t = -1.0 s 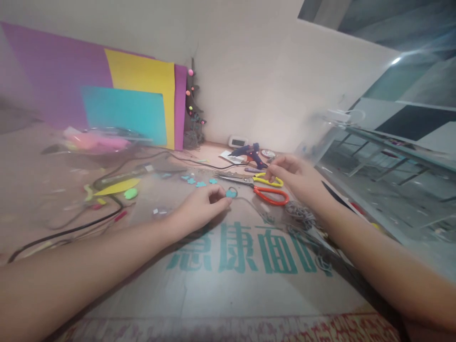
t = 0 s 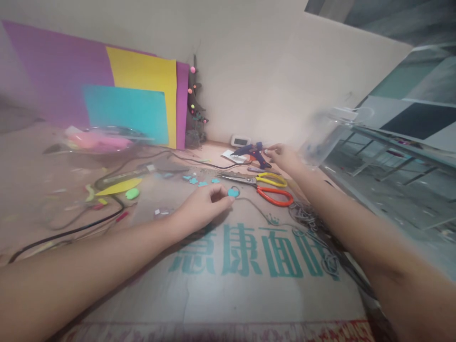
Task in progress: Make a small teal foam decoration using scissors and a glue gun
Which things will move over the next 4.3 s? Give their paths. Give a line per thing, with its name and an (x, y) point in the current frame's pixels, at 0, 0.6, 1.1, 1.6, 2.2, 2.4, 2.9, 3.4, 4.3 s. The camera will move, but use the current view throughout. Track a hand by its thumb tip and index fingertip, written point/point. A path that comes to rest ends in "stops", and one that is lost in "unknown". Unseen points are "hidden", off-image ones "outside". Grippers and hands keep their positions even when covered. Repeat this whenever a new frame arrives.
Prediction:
dark blue hot glue gun: (252, 150) (257, 145) (279, 175) (275, 201) stops
left hand: (235, 198)/(226, 206) (234, 199)/(227, 207) (232, 198)/(223, 205) (228, 194)/(222, 200) stops
right hand: (265, 154)/(267, 152) (258, 156)/(258, 155) (267, 183)/(264, 185) (261, 205)/(268, 207) (258, 206)/(260, 200) (259, 205)/(263, 203) stops

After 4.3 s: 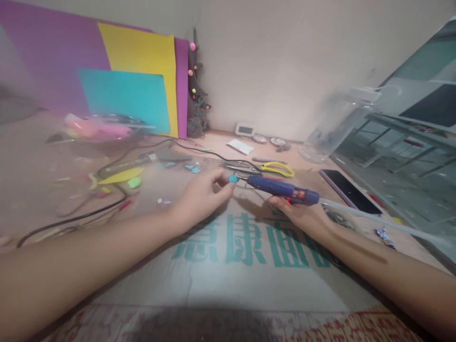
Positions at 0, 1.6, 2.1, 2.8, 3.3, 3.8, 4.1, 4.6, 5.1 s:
small teal foam piece with yarn loop: (233, 179) (234, 179) (236, 182) (236, 178) (236, 177) (237, 178) (237, 181) (238, 186) (232, 196)
dark blue hot glue gun: (283, 190) (327, 165) (263, 131) (262, 139) stops
left hand: (232, 185)/(227, 191) (234, 184)/(227, 191) (236, 189)/(230, 194) (237, 182)/(232, 190) (236, 182)/(230, 189) (237, 184)/(232, 190) (240, 186)/(231, 193) (234, 185)/(236, 166) (238, 188)/(239, 190)
right hand: (265, 193)/(270, 196) (313, 170)/(287, 180) (262, 137)/(263, 138) (277, 148)/(274, 151) (242, 181)/(238, 183) (240, 184)/(238, 186) (240, 184)/(240, 187) (241, 186)/(243, 191) (235, 198)/(239, 199)

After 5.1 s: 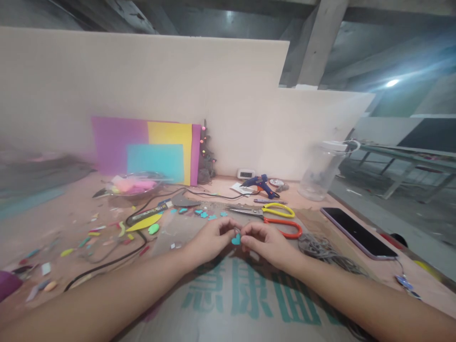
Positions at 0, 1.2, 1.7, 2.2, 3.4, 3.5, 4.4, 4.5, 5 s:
small teal foam piece with yarn loop: (236, 239) (241, 231) stops
left hand: (241, 231)/(242, 233) (236, 224)/(238, 219) (239, 228)/(239, 229) (241, 232)/(244, 225) (242, 235)/(243, 239) (241, 235)/(241, 239) stops
right hand: (238, 241)/(242, 243) (245, 232)/(247, 235) (246, 228)/(248, 232) (246, 229)/(247, 232) (244, 229)/(245, 230) (245, 228)/(245, 230) (241, 234)/(244, 232) (241, 236)/(244, 232) (245, 230)/(247, 230)

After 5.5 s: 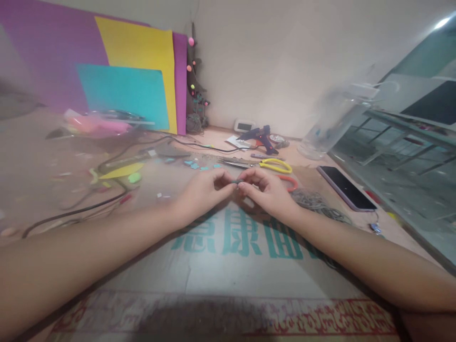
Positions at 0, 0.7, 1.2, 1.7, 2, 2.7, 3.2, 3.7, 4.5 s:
left hand: (236, 186)/(233, 192) (236, 188)/(234, 194) (234, 185)/(233, 192) (236, 181)/(230, 185) (236, 182)/(230, 187) (233, 176)/(233, 165) (237, 183)/(234, 188) (235, 179)/(236, 183) (226, 171)/(224, 179)
right hand: (239, 185)/(240, 183) (240, 185)/(242, 185) (237, 189)/(239, 179) (246, 173)/(248, 177) (242, 177)/(240, 177) (243, 177)/(244, 180) (244, 177)/(244, 183) (243, 179)/(243, 181) (242, 183)/(242, 185)

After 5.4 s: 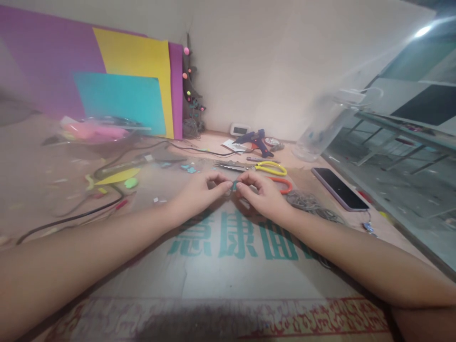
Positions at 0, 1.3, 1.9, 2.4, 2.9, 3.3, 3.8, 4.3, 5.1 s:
left hand: (232, 184)/(230, 189) (229, 183)/(228, 187) (228, 175)/(222, 181) (231, 185)/(228, 191) stops

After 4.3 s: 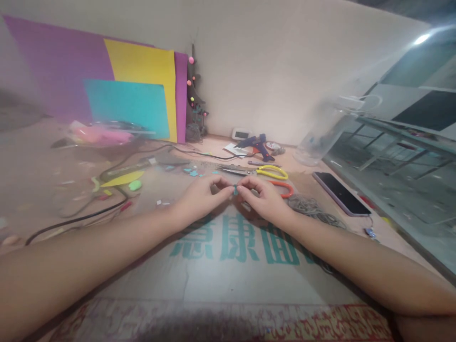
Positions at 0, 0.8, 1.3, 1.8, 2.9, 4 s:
small teal foam piece with yarn loop: (235, 191) (235, 191) (234, 189) (234, 189) (234, 191) (235, 181)

